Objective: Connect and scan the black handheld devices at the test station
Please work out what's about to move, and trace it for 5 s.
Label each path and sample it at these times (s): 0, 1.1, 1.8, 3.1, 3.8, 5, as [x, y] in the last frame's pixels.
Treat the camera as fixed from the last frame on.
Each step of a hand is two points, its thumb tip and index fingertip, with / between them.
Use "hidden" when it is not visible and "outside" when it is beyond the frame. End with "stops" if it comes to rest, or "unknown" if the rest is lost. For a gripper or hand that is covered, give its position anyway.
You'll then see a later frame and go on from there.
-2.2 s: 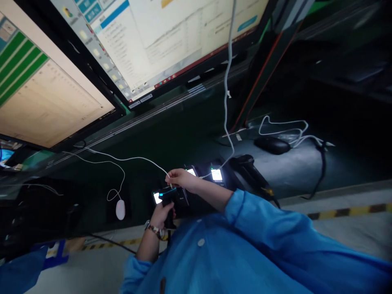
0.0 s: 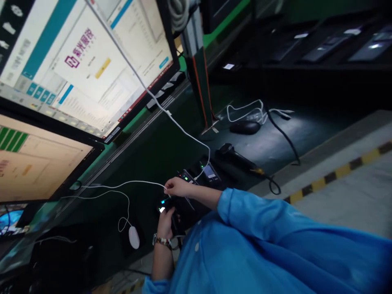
white USB cable: [126, 183] [124, 185] [125, 189] [119, 195] [123, 192] [123, 188]
black barcode scanner with blue light: [168, 203] [142, 219] [143, 222] stops
black handheld phone: [187, 207] [187, 207] hidden [160, 227] [163, 215] [166, 199]
black handheld phone: [186, 178] [186, 178] [186, 178] [186, 178] [186, 178] [186, 186]
left hand: [175, 207]/[174, 207] [148, 218]/[147, 222] unknown
right hand: [165, 193]/[166, 193] [165, 194]/[166, 194] [165, 200]/[169, 199] [155, 220]/[158, 219] [163, 205]/[162, 206] [197, 182]/[194, 186]

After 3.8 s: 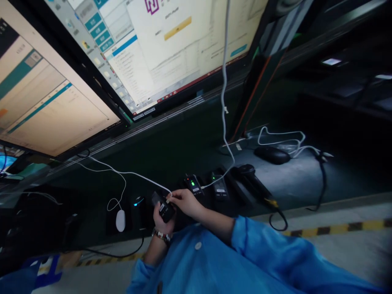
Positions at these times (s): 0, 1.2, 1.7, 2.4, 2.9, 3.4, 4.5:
long white USB cable: [224, 98] [224, 98] [241, 77] [283, 27] stops
black barcode scanner with yellow cord end: [251, 180] [251, 180] [251, 180] [249, 173] [250, 170] [243, 172] [231, 202]
black handheld phone: [163, 207] [169, 194] stops
black handheld phone: [194, 185] [192, 188] [193, 190] [193, 194] [187, 194] [186, 198] [190, 199]
left hand: [161, 200]/[165, 198] [199, 190]/[196, 188] unknown
right hand: [168, 199]/[165, 199] [204, 188]/[199, 190] unknown

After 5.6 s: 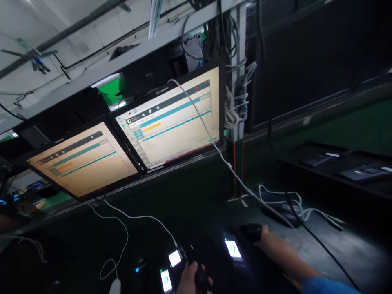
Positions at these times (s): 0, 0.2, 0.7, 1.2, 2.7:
long white USB cable: [219, 151] [222, 141] [210, 160] [219, 161] [221, 158]
black handheld phone: [197, 271] [191, 258] [196, 257] [202, 262] [207, 251]
left hand: [195, 258]/[198, 263] [204, 265]/[191, 250] [213, 273]/[190, 243] [222, 288]/[200, 252] outside

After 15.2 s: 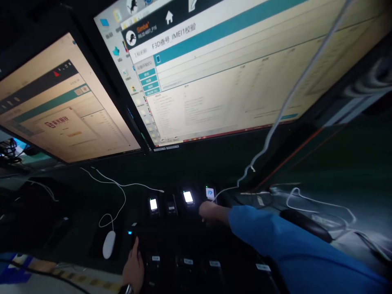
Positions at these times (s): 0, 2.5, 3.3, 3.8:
long white USB cable: [276, 127] [321, 141] stops
black barcode scanner with yellow cord end: hidden [310, 284] [309, 238] [296, 239]
black slotted tray: [202, 265] [193, 257] [199, 248] [199, 248]
black handheld phone: [266, 278] [266, 278] [266, 278] [274, 255]
left hand: [137, 251]/[135, 238] [143, 242]/[148, 244] [181, 240]/[181, 231] [275, 271]/[259, 250]
right hand: [210, 222]/[207, 218] outside/[298, 288] [304, 251]/[313, 250] [303, 259]/[301, 257]

